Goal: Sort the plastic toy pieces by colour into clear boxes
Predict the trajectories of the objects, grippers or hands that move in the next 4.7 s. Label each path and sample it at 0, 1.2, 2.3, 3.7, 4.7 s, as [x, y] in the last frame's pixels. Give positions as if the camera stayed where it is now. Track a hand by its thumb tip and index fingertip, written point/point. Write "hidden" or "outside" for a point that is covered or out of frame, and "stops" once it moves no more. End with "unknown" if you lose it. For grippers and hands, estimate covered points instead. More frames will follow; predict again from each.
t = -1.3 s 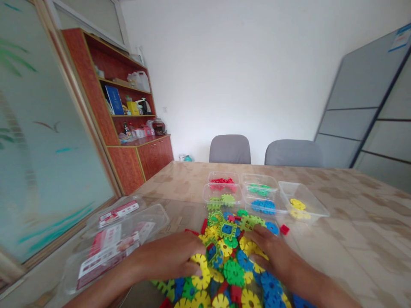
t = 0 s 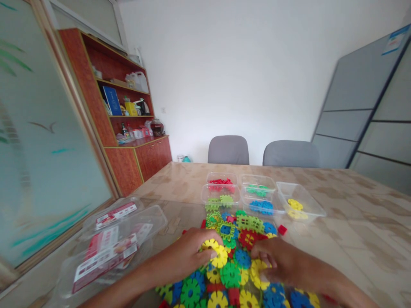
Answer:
bunch of yellow flower discs: [259, 273] [239, 268] [298, 204] stops
yellow flower disc: [215, 252] [230, 263] [298, 204] hidden hidden
bunch of green flower discs: hidden hidden hidden [248, 263] [189, 262]
left hand: [214, 253]/[225, 249] [229, 282]/[223, 255] [202, 239]/[210, 231] outside/[198, 274] [186, 274]/[193, 263]
right hand: [267, 279]/[256, 264] [244, 273]/[240, 265] [304, 198]/[302, 199] [255, 263]/[256, 268] unknown

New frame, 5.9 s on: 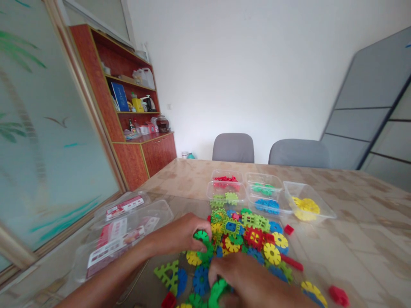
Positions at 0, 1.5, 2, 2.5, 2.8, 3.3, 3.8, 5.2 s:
bunch of green flower discs: [204, 245] [262, 185] [261, 187] [261, 187] [261, 187] [261, 187] [261, 187] hidden
bunch of light green lattice pieces: hidden [253, 221] [253, 221] [253, 221] [253, 221] [253, 223] [256, 226] [257, 238]
left hand: [205, 252]/[210, 245] [204, 217]/[205, 218] [188, 254]/[201, 229] [211, 257]/[220, 241] [213, 229]/[220, 222] [234, 279]/[240, 237] [224, 228]/[226, 220] [217, 242]/[223, 231]
right hand: [224, 302]/[212, 289] [265, 172]/[264, 174] [319, 266]/[300, 235] unknown

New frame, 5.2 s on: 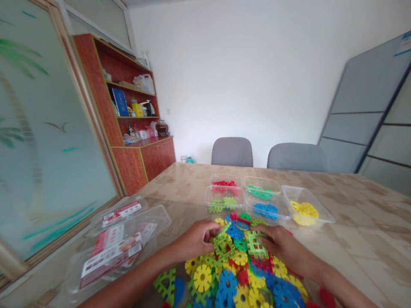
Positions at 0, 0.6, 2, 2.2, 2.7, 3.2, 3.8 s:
bunch of light green lattice pieces: [256, 244] [258, 241] [238, 235] [236, 236] [233, 252] [241, 213] [216, 200]
left hand: [215, 248]/[221, 237] [216, 252]/[220, 252] [217, 232]/[219, 240] [225, 241]/[223, 241] [228, 261]/[231, 239] [206, 211]/[210, 200] [201, 207]/[205, 200]
right hand: [257, 237]/[256, 245] [259, 234]/[257, 242] [247, 238]/[239, 225] [247, 233]/[240, 224] [238, 248]/[231, 244] [243, 211]/[242, 205] [214, 196]/[218, 192]

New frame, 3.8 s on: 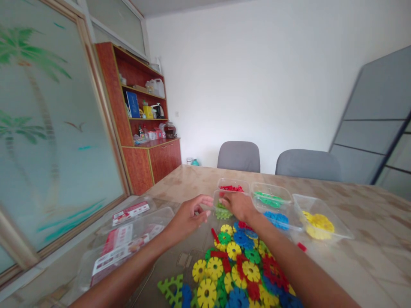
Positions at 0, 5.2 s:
bunch of light green lattice pieces: [224, 205] [232, 208]
left hand: [211, 212]/[214, 204] [212, 257]/[212, 254]

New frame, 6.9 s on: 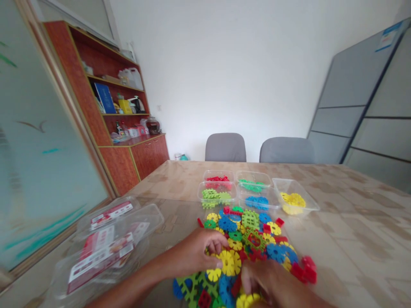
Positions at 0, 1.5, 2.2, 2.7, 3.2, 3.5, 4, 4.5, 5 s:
bunch of yellow flower discs: [227, 261] [264, 217] [292, 198] stops
stack of light green lattice pieces: [254, 240] [254, 240] [254, 240] [254, 240] [258, 232] [255, 230] [263, 239] [264, 279] [262, 288]
left hand: [224, 266]/[230, 251] [217, 249]/[228, 229] [207, 231]/[214, 225] [204, 239]/[212, 227] [202, 247]/[211, 238] [202, 246]/[210, 240] [209, 279]/[215, 259] [203, 265]/[210, 261] [207, 253]/[216, 252]
right hand: [260, 306]/[252, 298] [266, 219]/[269, 219] [299, 196]/[295, 196] [252, 249]/[247, 235] [259, 229]/[258, 238] [261, 230]/[247, 225] [264, 229]/[258, 235] [279, 288]/[264, 275] [278, 291]/[264, 281]

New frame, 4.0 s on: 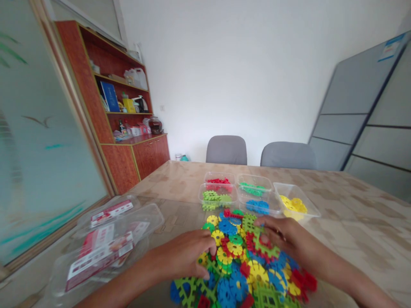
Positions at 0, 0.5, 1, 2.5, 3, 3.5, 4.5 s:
stack of light green lattice pieces: [265, 243] [265, 284] [262, 293] [245, 263] [246, 269] [246, 272] [243, 273]
left hand: [208, 282]/[214, 262] [202, 268]/[209, 264] [206, 255]/[216, 255] [241, 280]/[249, 244] [237, 253]/[241, 263] [231, 294]/[230, 290] [236, 300]/[244, 258]
right hand: [264, 233]/[258, 239] [279, 295]/[263, 280] [278, 297]/[263, 287] unknown

